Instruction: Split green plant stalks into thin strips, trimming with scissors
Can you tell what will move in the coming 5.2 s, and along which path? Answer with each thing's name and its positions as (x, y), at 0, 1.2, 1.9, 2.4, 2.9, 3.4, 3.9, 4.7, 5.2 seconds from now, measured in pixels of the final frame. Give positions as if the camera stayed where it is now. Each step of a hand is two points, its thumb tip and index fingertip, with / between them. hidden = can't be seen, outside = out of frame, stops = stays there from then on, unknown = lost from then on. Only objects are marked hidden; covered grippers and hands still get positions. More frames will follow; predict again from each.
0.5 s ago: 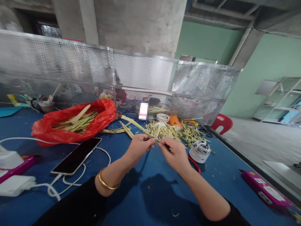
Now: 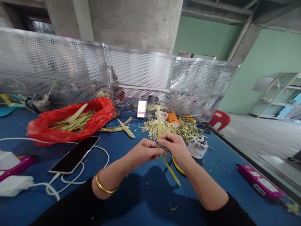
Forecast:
pale green plant stalk: (160, 147) (150, 139) (151, 144) (142, 141) (156, 141) (158, 140) (154, 138) (161, 144) (157, 139)
left hand: (165, 150)/(164, 158) (152, 134)/(151, 141) (156, 138)/(156, 148) (147, 132)/(149, 135) (153, 133)/(158, 141) (158, 141)/(160, 141) (153, 134)/(153, 138) (162, 148)/(162, 152) (158, 141)/(158, 145)
right hand: (157, 140)/(161, 143) (156, 145)/(159, 151) (155, 149)/(153, 150) (148, 155)/(144, 154) (161, 136)/(161, 140) (162, 135)/(165, 143) (158, 136)/(161, 141) (161, 134)/(165, 142) (162, 134)/(162, 136)

